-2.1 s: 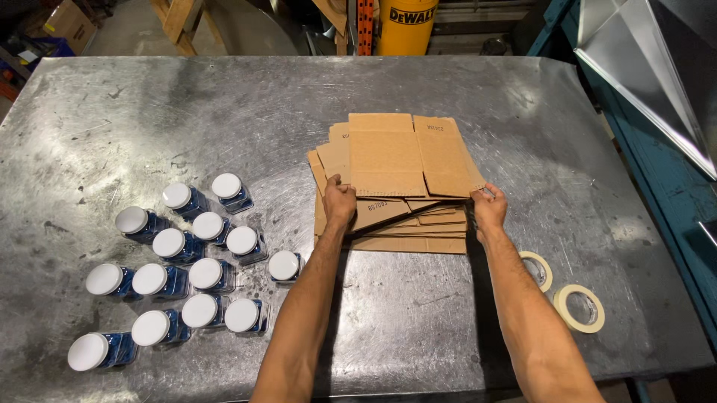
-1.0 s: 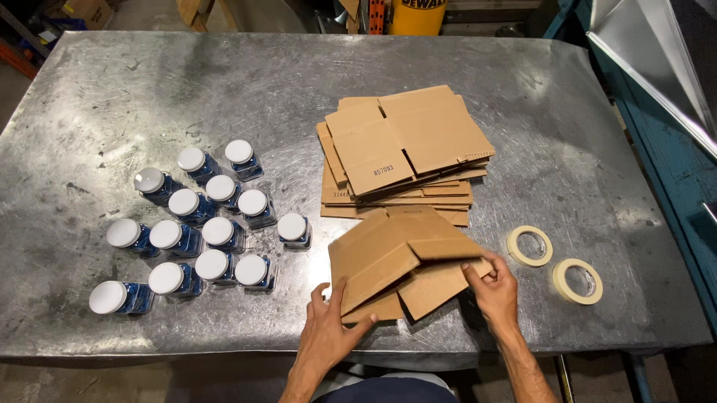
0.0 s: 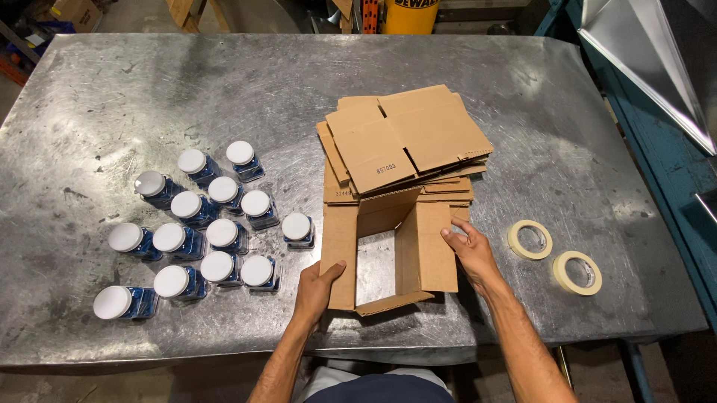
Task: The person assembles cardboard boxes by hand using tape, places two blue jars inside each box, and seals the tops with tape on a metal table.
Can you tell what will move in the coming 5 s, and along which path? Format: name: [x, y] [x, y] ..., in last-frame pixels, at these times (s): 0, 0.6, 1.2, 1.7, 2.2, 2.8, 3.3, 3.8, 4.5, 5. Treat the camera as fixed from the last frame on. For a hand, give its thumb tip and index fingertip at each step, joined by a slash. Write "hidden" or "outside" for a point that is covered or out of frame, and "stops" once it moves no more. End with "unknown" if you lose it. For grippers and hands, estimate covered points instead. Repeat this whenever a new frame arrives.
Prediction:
left hand: [350, 261]/[348, 270] [336, 262]/[323, 243] [349, 274]/[342, 229] [371, 265]/[360, 240] [325, 263]/[312, 205] [337, 261]/[366, 220] [366, 246]/[372, 228] [363, 241]/[376, 230] [361, 247]/[375, 238] [351, 229]/[357, 213]
right hand: [443, 233]/[445, 219] [439, 256]/[446, 236] [435, 251]/[445, 220] [421, 254]/[431, 219] [441, 251]/[454, 222] [409, 305]/[430, 239] [398, 278]/[429, 232] [400, 281]/[435, 232] [410, 282]/[443, 235] [383, 299]/[397, 250]

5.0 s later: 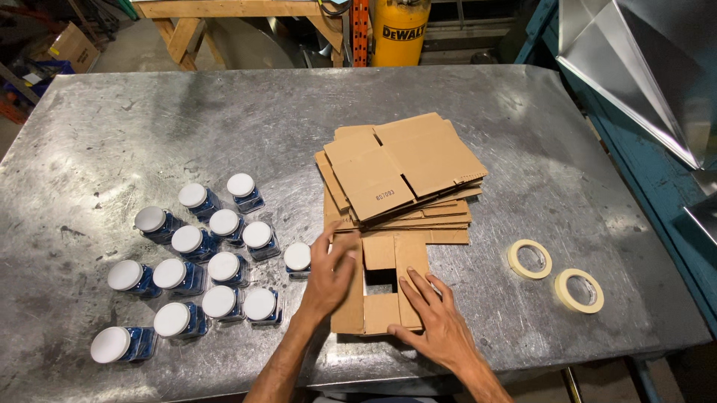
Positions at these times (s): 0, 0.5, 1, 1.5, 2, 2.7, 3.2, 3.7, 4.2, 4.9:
brown cardboard box: [381, 283] [391, 285] [391, 286] [391, 284] [391, 292] [400, 285] [404, 284] [406, 284] stops
left hand: [356, 258]/[360, 241] [378, 285]/[361, 249] [378, 284]/[361, 245] [381, 285]/[363, 230] [377, 293]/[353, 243] [394, 298]/[358, 256] [386, 299]/[358, 264] [390, 297]/[363, 265] [386, 296]/[368, 263] [384, 296]/[367, 263]
right hand: [390, 327]/[401, 276] [412, 307]/[415, 278] [415, 306]/[426, 269] [420, 303]/[433, 279] [412, 307]/[423, 297] [425, 266]/[437, 245] [430, 266]/[435, 245] [450, 270]/[443, 249] [445, 269]/[444, 247] [538, 280]/[532, 259]

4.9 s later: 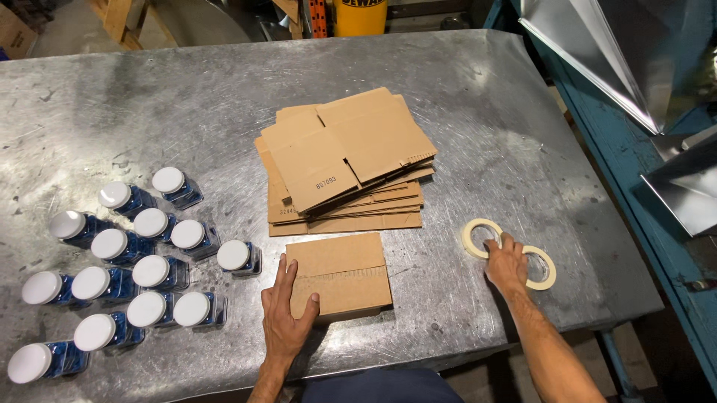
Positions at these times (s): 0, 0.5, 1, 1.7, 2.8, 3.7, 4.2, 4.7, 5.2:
roll of masking tape: [483, 238] [460, 219] [379, 211] [353, 244] [338, 260] [340, 264] [333, 266] stops
left hand: [314, 296]/[295, 262] [314, 295]/[294, 262] [314, 296]/[293, 263] [315, 297]/[293, 264] [298, 270]/[294, 266] [287, 266]/[289, 271] [281, 269]/[286, 274] [286, 269]/[289, 273] [291, 268]/[285, 267]
right hand: [492, 261]/[487, 239] [474, 222]/[468, 217] [361, 242]/[371, 220] [341, 268]/[348, 246] [347, 278]/[354, 262] [353, 278]/[360, 269] [348, 278]/[350, 265] stops

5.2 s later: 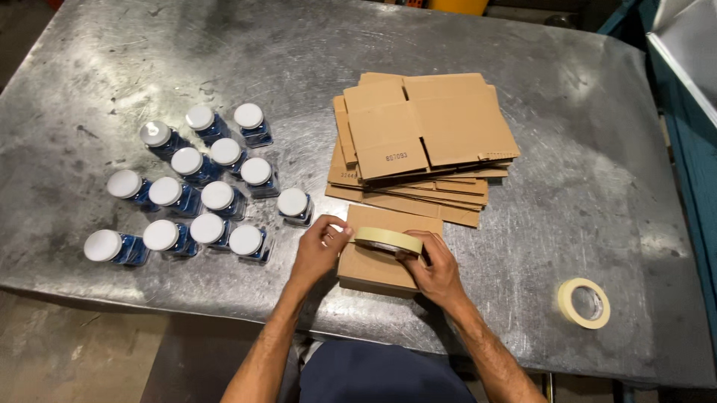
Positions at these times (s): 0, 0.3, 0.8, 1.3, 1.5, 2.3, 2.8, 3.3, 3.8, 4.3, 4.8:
brown cardboard box: [388, 252] [388, 251] [395, 252] [405, 250] [405, 249] [409, 248] [408, 250] [411, 248] [412, 250] [415, 240] [415, 245]
roll of masking tape: [389, 242] [400, 239] [464, 253] [478, 248] [479, 249] [494, 250] [487, 253] [492, 254] [498, 258] [508, 256] [509, 256]
left hand: [345, 229]/[339, 226] [350, 231]/[342, 226] [351, 236]/[342, 232] [367, 233]/[376, 222] [381, 233]/[379, 218] [385, 233]/[382, 216] [404, 247]/[405, 239] [459, 291]/[462, 249] [459, 289]/[461, 247] [463, 257]/[463, 244] [465, 250]/[457, 246]
right hand: [401, 256]/[405, 241] [412, 253]/[414, 242] [462, 256]/[461, 239] [472, 244]/[470, 231] [472, 246]/[470, 231] [475, 252]/[474, 241] [469, 256]/[467, 243] [472, 257]/[472, 245] [483, 256]/[481, 243] [486, 250]/[479, 242] [482, 249]/[476, 245]

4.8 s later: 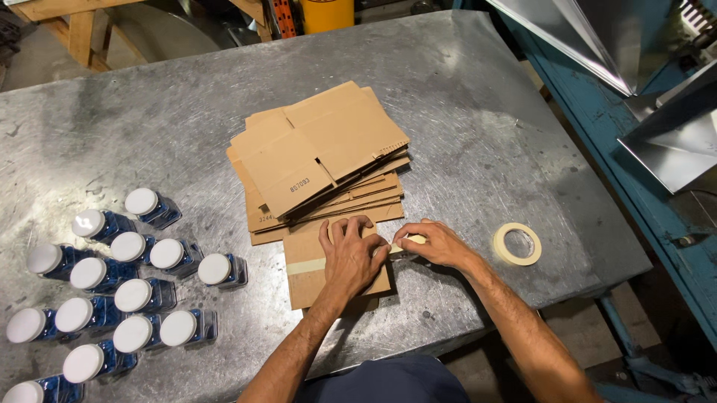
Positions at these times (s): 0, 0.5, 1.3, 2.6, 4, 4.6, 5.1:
brown cardboard box: [337, 264] [337, 266] [335, 265] [338, 266] [307, 289] [301, 289] [306, 294]
roll of masking tape: [413, 243] [411, 243] [470, 244] stops
left hand: [386, 249]/[379, 248] [389, 253]/[382, 254] [382, 250]/[376, 211] [293, 258]/[304, 265] [254, 319]/[243, 293] [258, 325]/[247, 306] [291, 352]/[247, 298]
right hand: [397, 242]/[393, 240] [393, 240]/[397, 238] [460, 263]/[456, 243] [375, 248]/[370, 256] [358, 292]/[365, 259] [353, 277]/[343, 238] [347, 260]/[338, 240]

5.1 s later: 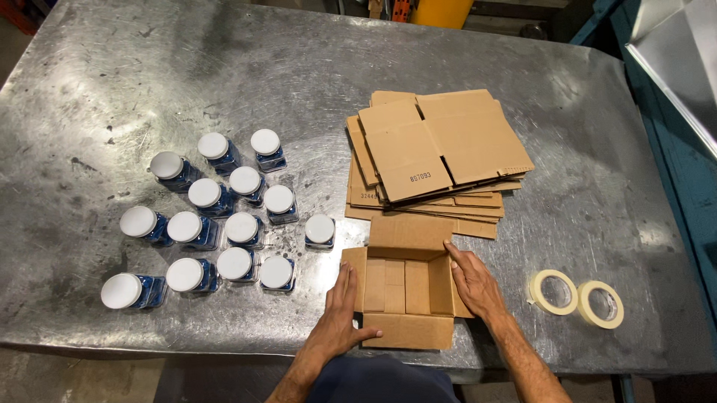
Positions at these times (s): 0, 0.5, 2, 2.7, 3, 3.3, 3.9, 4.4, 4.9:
blue jar with white lid: [278, 274] [278, 274] [409, 283] [411, 283] [411, 285] [411, 285] [411, 285] [411, 285] hidden
left hand: [384, 333]/[353, 267] [381, 330]/[352, 272] [413, 304]/[413, 270] [417, 302]/[418, 267] [352, 244]/[356, 234] [352, 265]/[356, 242] [382, 270]/[372, 238] [367, 270]/[378, 262] [386, 280]/[380, 263]
right hand: [455, 265]/[448, 242] [447, 261]/[442, 244] [482, 294]/[475, 301] [480, 296]/[475, 306] [489, 294]/[473, 291] [466, 298]/[460, 288] [448, 299]/[458, 274] [443, 332]/[449, 290] [443, 299]/[460, 272]

